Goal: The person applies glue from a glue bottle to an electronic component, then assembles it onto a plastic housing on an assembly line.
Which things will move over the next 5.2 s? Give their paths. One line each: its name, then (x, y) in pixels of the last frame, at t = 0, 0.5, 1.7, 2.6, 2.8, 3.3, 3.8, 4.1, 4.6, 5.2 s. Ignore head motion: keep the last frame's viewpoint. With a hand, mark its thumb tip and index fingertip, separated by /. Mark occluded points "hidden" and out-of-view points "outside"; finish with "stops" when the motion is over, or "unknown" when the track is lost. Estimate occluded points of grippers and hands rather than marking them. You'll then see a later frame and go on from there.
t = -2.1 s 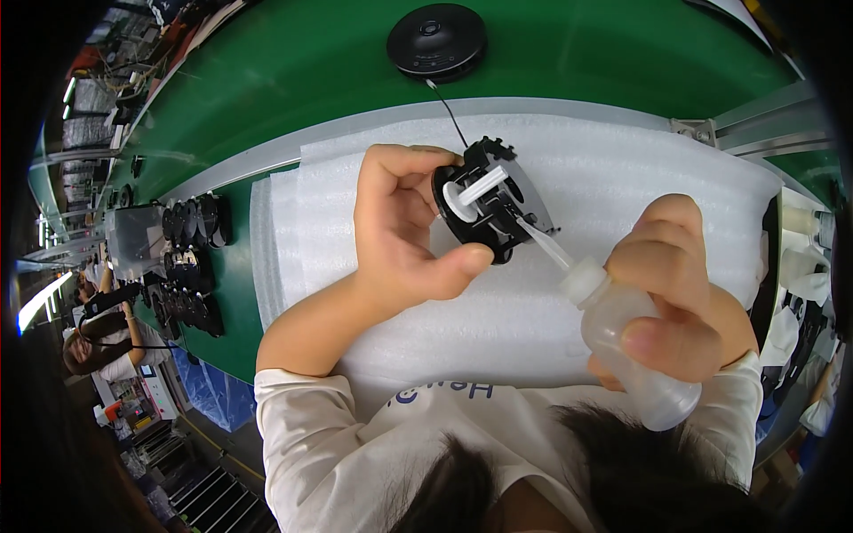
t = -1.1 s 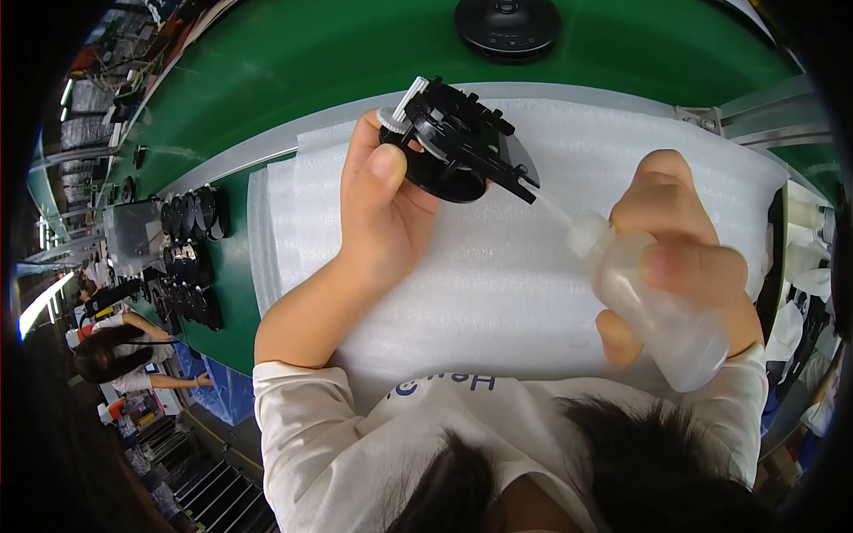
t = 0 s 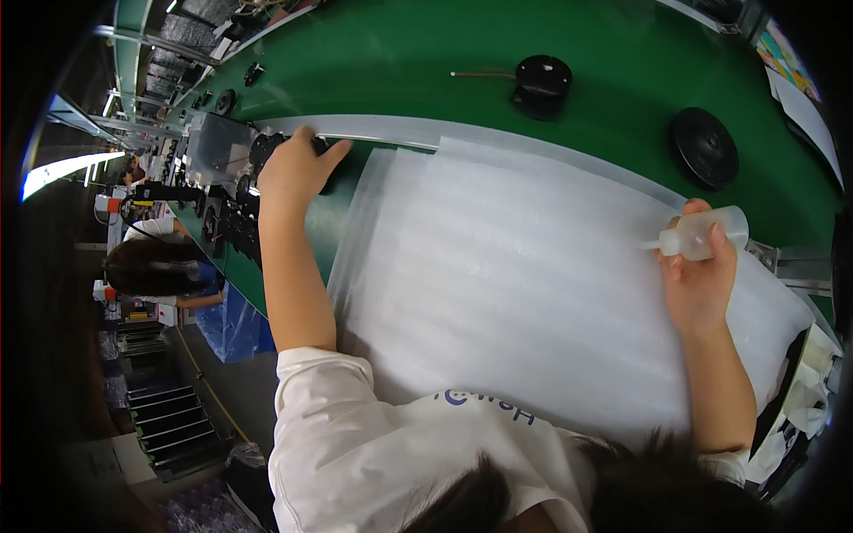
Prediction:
translucent glue bottle: (702, 235) (697, 238) (706, 250) (712, 366) (697, 381) (674, 396) (666, 393) (662, 393) stops
black geared housing with wire: (315, 160) (308, 163) (538, 132) (624, 259) (625, 266) (619, 252) (625, 249) (623, 249) (626, 254) (641, 242)
left hand: (356, 143)/(322, 132) (330, 148)/(288, 153) (548, 179)/(535, 90) (577, 288)/(597, 295) (575, 294)/(596, 300) (573, 293)/(586, 272) (583, 281)/(600, 235) (577, 288)/(576, 193) (575, 284)/(572, 196) (553, 220)/(584, 197)
right hand: (720, 228)/(687, 210) (712, 225)/(681, 215) (720, 246)/(691, 223) (660, 387)/(723, 321) (645, 393)/(708, 350) (633, 383)/(678, 376) (623, 394)/(680, 385) (623, 388)/(678, 392) (628, 375)/(667, 372) (632, 358)/(666, 363)

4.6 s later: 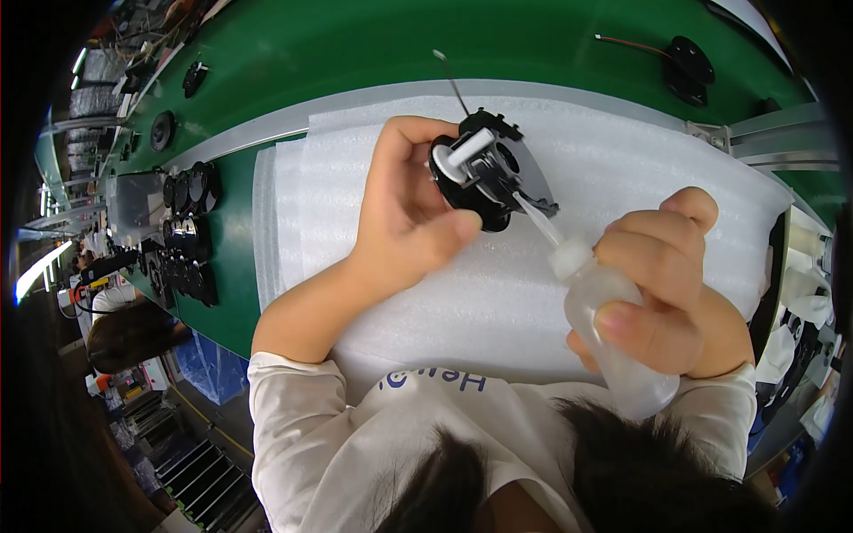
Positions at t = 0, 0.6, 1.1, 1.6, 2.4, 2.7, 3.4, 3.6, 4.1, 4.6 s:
translucent glue bottle: (613, 328) (617, 324) (649, 157) (637, 115) stops
black geared housing with wire: (488, 171) (467, 155) (377, 51) (591, 59) stops
left hand: (479, 224)/(450, 127) (411, 161)/(471, 124) (316, 49)/(316, 49) (339, 76)/(344, 64) (463, 345)/(466, 313) (419, 524)/(496, 503) outside/(486, 502) outside/(489, 502) outside/(527, 514) (393, 201)/(379, 103)
right hand: (573, 316)/(615, 308) (575, 292)/(612, 296) (645, 176)/(633, 115) (676, 93)/(619, 95) (665, 91)/(625, 97) stops

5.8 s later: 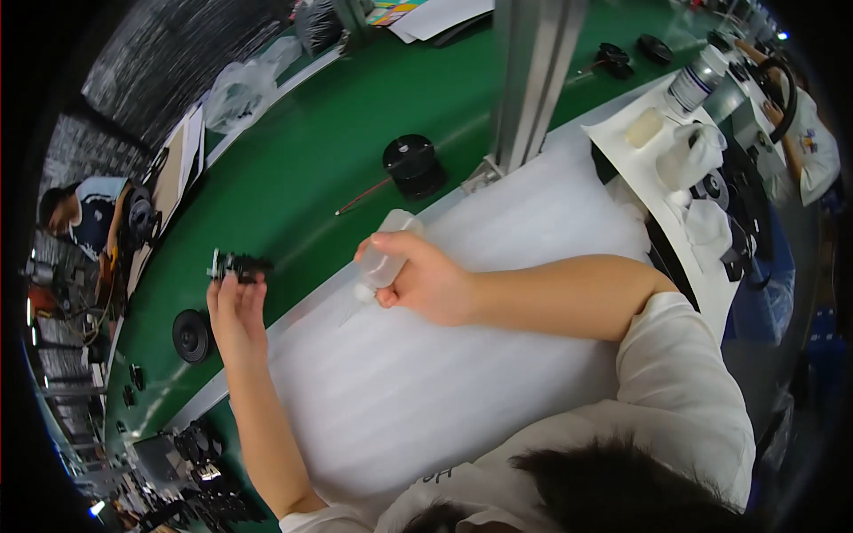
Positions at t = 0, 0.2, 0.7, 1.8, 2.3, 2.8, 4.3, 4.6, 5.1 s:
translucent glue bottle: (385, 253) (378, 262) (457, 378) (437, 409) (442, 420) (453, 418) (461, 391) (408, 259) (411, 241)
black geared housing with wire: (240, 268) (257, 303) (302, 336) (303, 378) (296, 374) (302, 370) (277, 382) (228, 334) (212, 341)
left hand: (229, 274)/(228, 267) (260, 318)/(243, 303) (343, 331)/(313, 344) (360, 372)/(356, 381) (379, 359)/(314, 378) (388, 368)/(294, 348) (315, 373)/(306, 337) (251, 296)/(233, 298) (225, 295)/(213, 302)
right hand: (384, 237)/(372, 257) (369, 252)/(363, 271) (466, 452)/(432, 385) (442, 438)/(418, 402) (436, 447)/(427, 412) (452, 448)/(444, 425) (446, 429)/(418, 401) (403, 235)/(390, 255) (411, 213)/(390, 240)

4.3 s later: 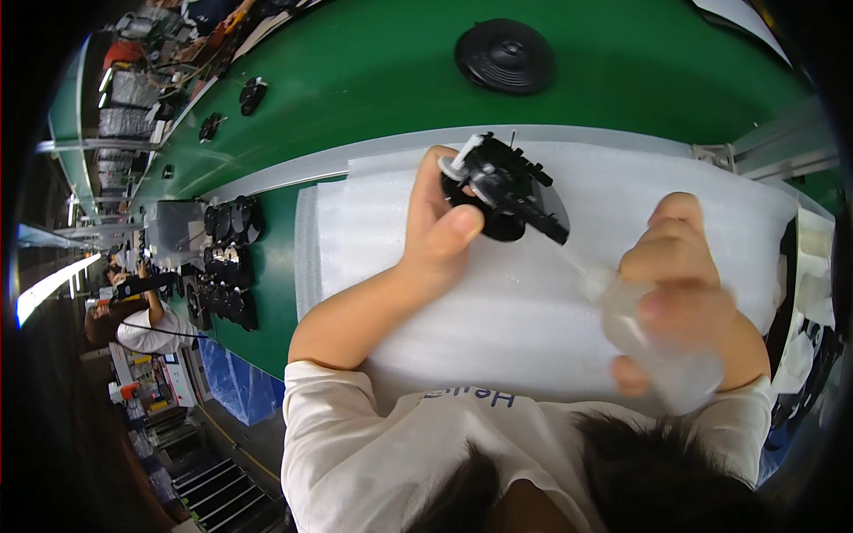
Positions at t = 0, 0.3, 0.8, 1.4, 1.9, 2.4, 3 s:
translucent glue bottle: (653, 336) (640, 172) (642, 158) (649, 136) (654, 132) (648, 135) (645, 136)
black geared housing with wire: (501, 189) (405, 101) (375, 98) stops
black geared housing with wire: (252, 95) (252, 95) (252, 95) (252, 95) (263, 113) (234, 260) (246, 226)
left hand: (482, 209)/(473, 166) (428, 89)/(396, 83) (374, 80)/(351, 83) (310, 94)/(280, 97) (321, 101)/(305, 113) (315, 229)/(283, 235) (299, 210)/(272, 225)
right hand: (586, 361)/(623, 320) (659, 150)/(618, 154) (664, 137)/(620, 141) (670, 112)/(630, 113) (672, 112)/(636, 113) (667, 112)/(628, 112) (666, 110)/(627, 116)

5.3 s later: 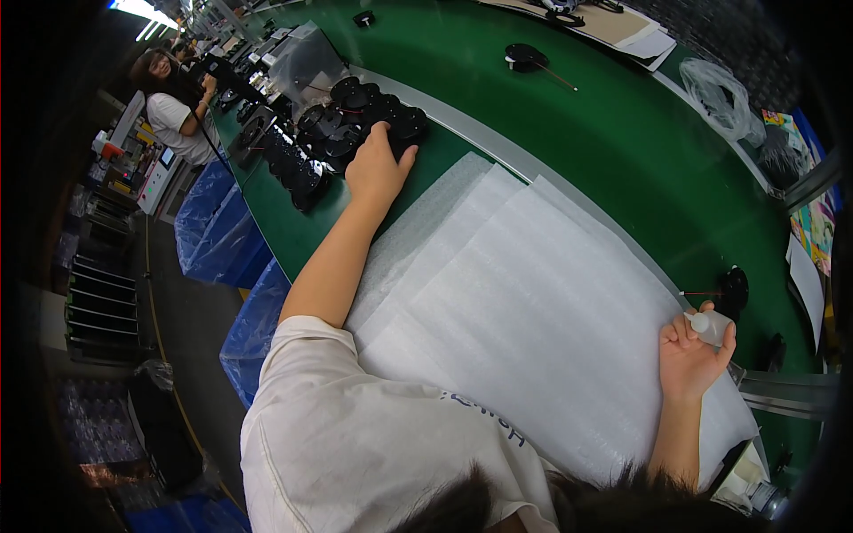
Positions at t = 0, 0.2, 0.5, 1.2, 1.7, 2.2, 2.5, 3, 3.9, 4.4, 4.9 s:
black geared housing with wire: (525, 57) (525, 57) (525, 57) (525, 57) (525, 57) (641, 115) (692, 161) (433, 144) (358, 185) (368, 174) (379, 169)
left hand: (415, 150)/(386, 129) (413, 149)/(384, 128) (411, 149)/(383, 127) (416, 152)/(386, 119) (572, 74)/(592, 66) (578, 79)/(582, 73) (619, 116)/(614, 111) (411, 147)/(414, 148) (352, 193)/(364, 190) (360, 187)/(380, 176) (370, 186)/(379, 181)
right hand: (732, 322)/(710, 306) (731, 320)/(708, 304) (730, 319)/(708, 303) (729, 326)/(709, 307) (724, 332)/(705, 315) (719, 326)/(697, 312) (716, 326)/(698, 312) (728, 324)/(708, 306) (730, 323)/(709, 308) (731, 325)/(709, 306) (691, 337)/(701, 296)

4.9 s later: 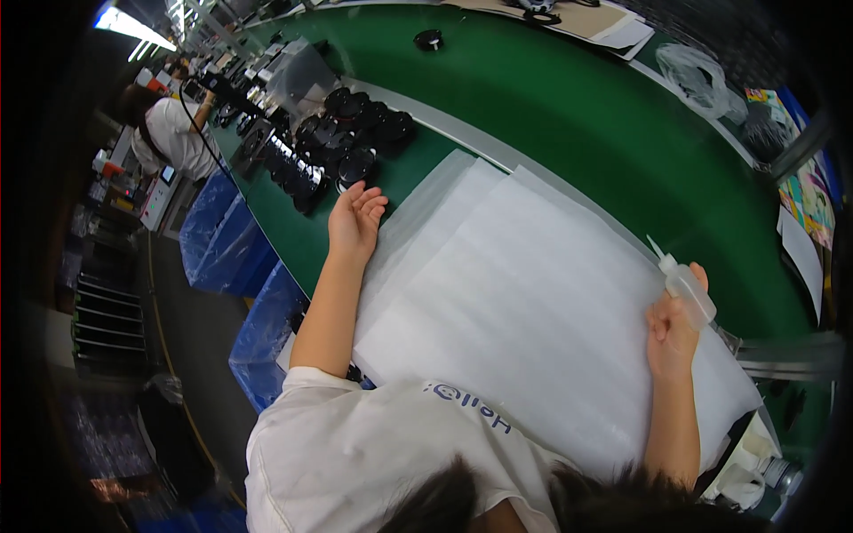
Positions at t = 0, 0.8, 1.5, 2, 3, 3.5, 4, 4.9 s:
translucent glue bottle: (685, 289) (605, 311) stops
left hand: (358, 188)/(366, 183) (376, 182)/(379, 172) (376, 177)/(381, 171) (371, 178)/(376, 174) (370, 180)/(375, 174) (373, 180)/(377, 176) (363, 176)/(365, 170) (368, 180)/(374, 175)
right hand: (678, 303)/(687, 264) (594, 336)/(590, 327) (589, 530)/(584, 519) unknown

